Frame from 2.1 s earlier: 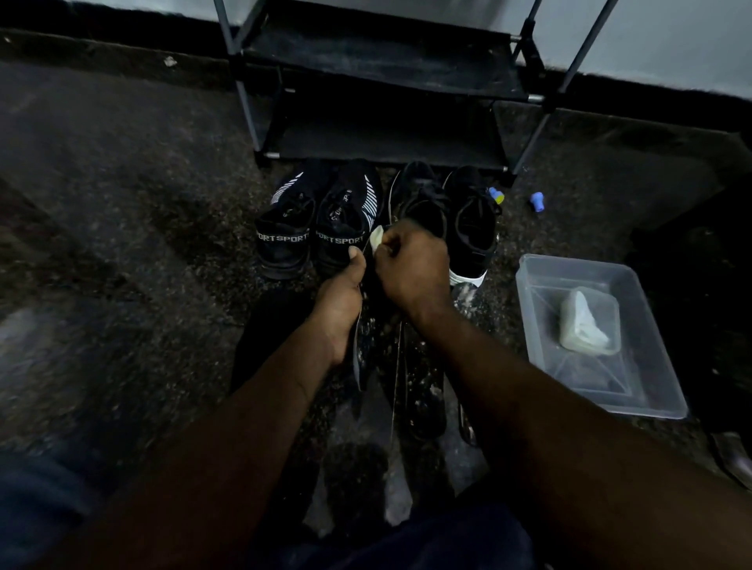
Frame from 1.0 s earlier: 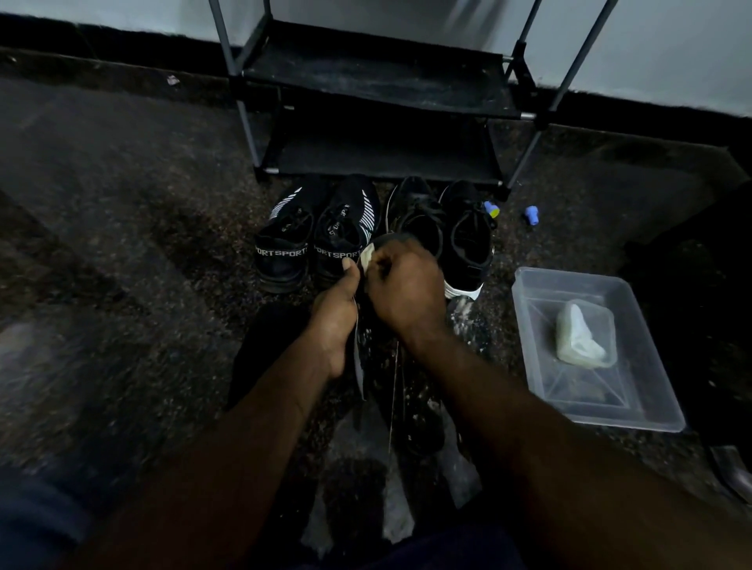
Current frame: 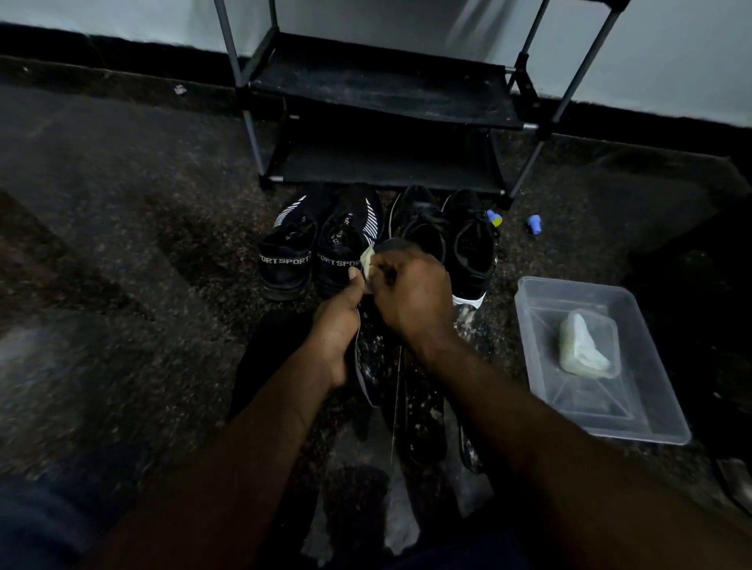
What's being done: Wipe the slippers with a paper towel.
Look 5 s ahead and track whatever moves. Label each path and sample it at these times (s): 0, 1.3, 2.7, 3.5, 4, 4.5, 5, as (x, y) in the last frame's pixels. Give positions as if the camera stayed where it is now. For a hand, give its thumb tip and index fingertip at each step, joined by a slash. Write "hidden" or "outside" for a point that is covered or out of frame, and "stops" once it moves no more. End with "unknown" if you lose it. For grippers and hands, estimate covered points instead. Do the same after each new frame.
crumpled paper towel: (368, 264) (366, 275) (385, 292) (405, 274) (397, 276) (389, 283) (376, 257)
left hand: (356, 271)/(389, 292) (352, 273)/(383, 293) (357, 279)/(363, 267) (362, 278)/(372, 272) (364, 278)/(373, 270) (367, 284)/(380, 276) (381, 308)/(390, 271)
right hand: (373, 266)/(372, 264) (373, 277)/(373, 275) (394, 293)/(390, 282) (412, 272)/(415, 267) (405, 274)/(404, 272) (400, 288)/(397, 284) (385, 264)/(382, 251)

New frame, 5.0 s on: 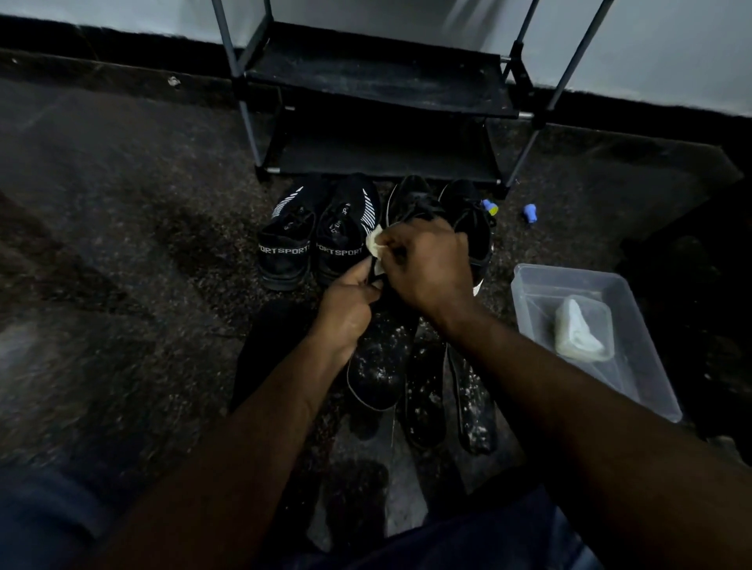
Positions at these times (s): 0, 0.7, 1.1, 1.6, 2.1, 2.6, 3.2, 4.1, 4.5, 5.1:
black insole: (389, 317) (378, 308) (386, 288) (388, 300) (389, 291) (388, 288) (382, 312) (387, 319) (385, 318) (375, 307)
crumpled paper towel: (375, 244) (405, 289) (412, 270) (379, 282) (377, 290) (379, 287) (392, 283) (389, 291) (392, 264) (360, 299)
left hand: (380, 294)/(389, 258) (368, 277)/(381, 258) (372, 255)/(421, 269) (366, 257)/(408, 278) (361, 262)/(410, 287) (365, 262)/(411, 284) (385, 264)/(403, 272) (380, 268)/(401, 278) (375, 267)/(401, 274) (360, 259)/(394, 274)
right hand: (384, 251)/(381, 238) (407, 291)/(406, 288) (412, 266)/(416, 263) (385, 285)/(382, 280) (381, 302)/(375, 306) (385, 287)/(384, 296) (401, 291)/(398, 288) (401, 304)/(398, 300) (403, 275)/(399, 275) (371, 306)/(367, 311)

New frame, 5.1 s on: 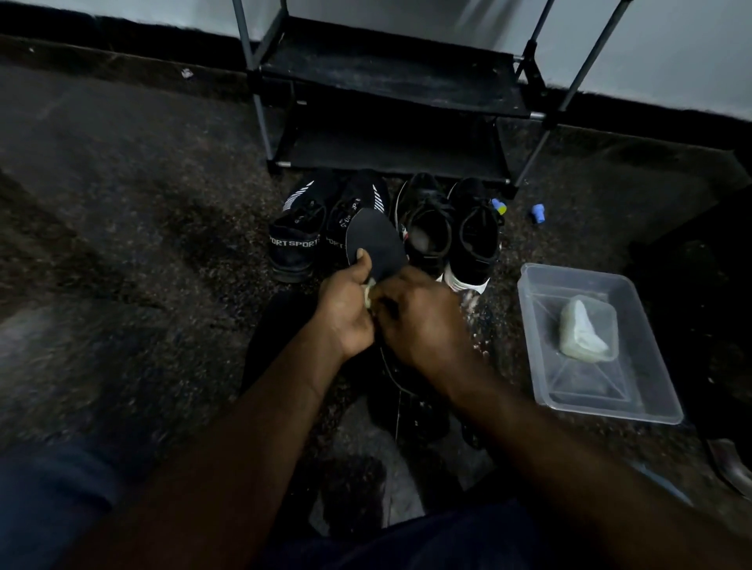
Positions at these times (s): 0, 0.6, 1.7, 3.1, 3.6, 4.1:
black insole: (383, 301) (385, 308) (388, 318) (377, 302) (398, 276) (396, 276)
crumpled paper towel: (370, 293) (370, 276) (430, 253) (395, 310) (414, 290) (385, 300)
left hand: (371, 254)/(403, 270) (359, 246)/(397, 264) (377, 254)/(392, 257) (344, 241)/(388, 255) (382, 248)/(435, 278) (374, 252)/(427, 271)
right hand: (381, 300)/(376, 304) (379, 291)/(370, 290) (439, 253)/(433, 231) (397, 322)/(401, 310) (412, 299)/(420, 291) (394, 314)/(389, 299)

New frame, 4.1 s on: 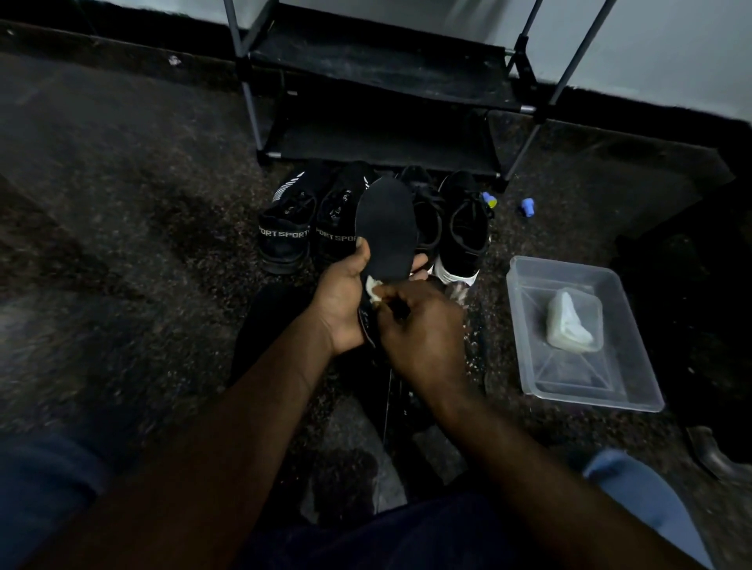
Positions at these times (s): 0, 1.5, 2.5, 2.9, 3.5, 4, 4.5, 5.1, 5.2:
black insole: (385, 266) (386, 255) (388, 290) (386, 291) (375, 269) (395, 246) (399, 246) (371, 237) (373, 240)
crumpled paper towel: (374, 289) (396, 268) (402, 240) (382, 261) (387, 296) (395, 263) (373, 272) (351, 298) (351, 300)
left hand: (363, 242)/(416, 262) (387, 256)/(402, 264) (391, 295)/(402, 263) (390, 297)/(406, 261) (369, 238)/(399, 248) (376, 241)/(421, 258) (380, 238)/(413, 260) (353, 227)/(391, 249) (352, 228)/(390, 249)
right hand: (383, 304)/(378, 288) (399, 273)/(396, 264) (409, 252)/(406, 241) (392, 271)/(389, 263) (382, 297)/(381, 290) (404, 273)/(400, 264) (384, 284)/(372, 265) (357, 315)/(349, 310) (360, 311)/(351, 309)

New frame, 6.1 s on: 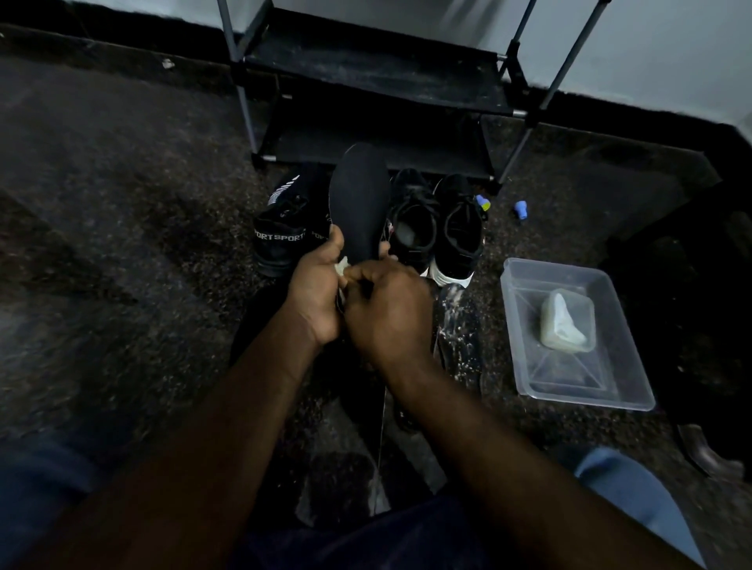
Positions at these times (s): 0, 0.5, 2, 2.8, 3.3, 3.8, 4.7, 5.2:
black insole: (361, 235) (369, 234) (366, 235) (367, 239) (378, 225) (377, 224) (370, 234) (373, 233)
crumpled paper towel: (342, 270) (348, 251) (368, 277) (365, 281) (376, 250) (379, 234) (358, 267) (382, 259)
left hand: (338, 227)/(384, 242) (344, 230)/(388, 241) (342, 228)/(389, 241) (360, 232)/(397, 240) (368, 233)/(410, 247) (366, 233)/(409, 248) (351, 227)/(401, 238) (357, 231)/(404, 237)
right hand: (351, 284)/(343, 284) (359, 263)/(348, 261) (378, 282)/(372, 273) (375, 291)/(370, 281) (388, 261)/(385, 255) (391, 246)/(387, 242) (371, 280)/(366, 275) (394, 263)/(393, 267)

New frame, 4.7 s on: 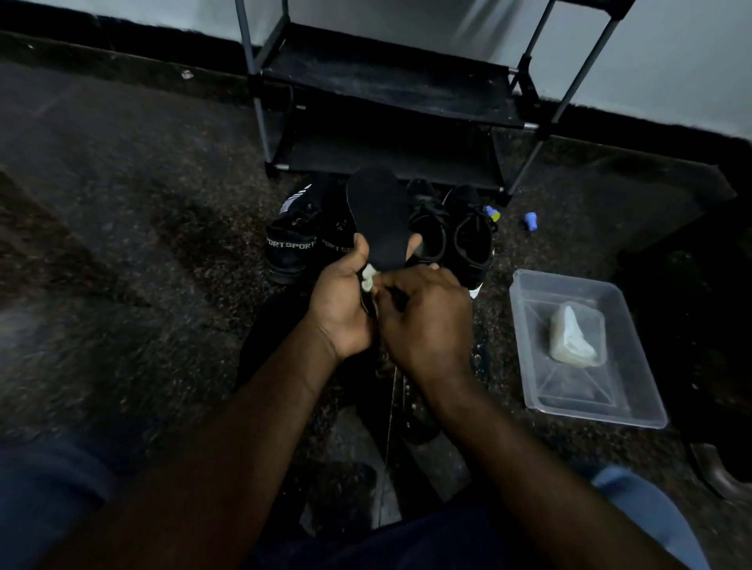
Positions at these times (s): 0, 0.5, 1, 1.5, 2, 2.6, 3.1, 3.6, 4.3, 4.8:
black insole: (381, 244) (384, 244) (372, 248) (399, 259) (407, 246) (386, 245) (364, 273) (335, 366) (321, 375) (318, 357)
crumpled paper towel: (369, 277) (392, 270) (365, 291) (382, 243) (383, 238) (356, 289) (390, 317) (376, 368) (368, 371) (438, 371)
left hand: (362, 237)/(411, 248) (368, 241)/(414, 248) (352, 235)/(405, 246) (397, 283)/(410, 254) (393, 303)/(412, 249) (352, 237)/(396, 240) (357, 279)/(368, 260) (328, 359)/(330, 351) (302, 359)/(285, 334) (379, 356)/(379, 350)
right hand: (381, 290)/(376, 285) (404, 273)/(403, 277) (378, 299)/(372, 295) (394, 245)/(382, 234) (393, 243)/(385, 231) (365, 302)/(353, 288) (400, 320)/(393, 310) (386, 370)/(378, 364) (374, 371)/(370, 368) (454, 369)/(446, 366)

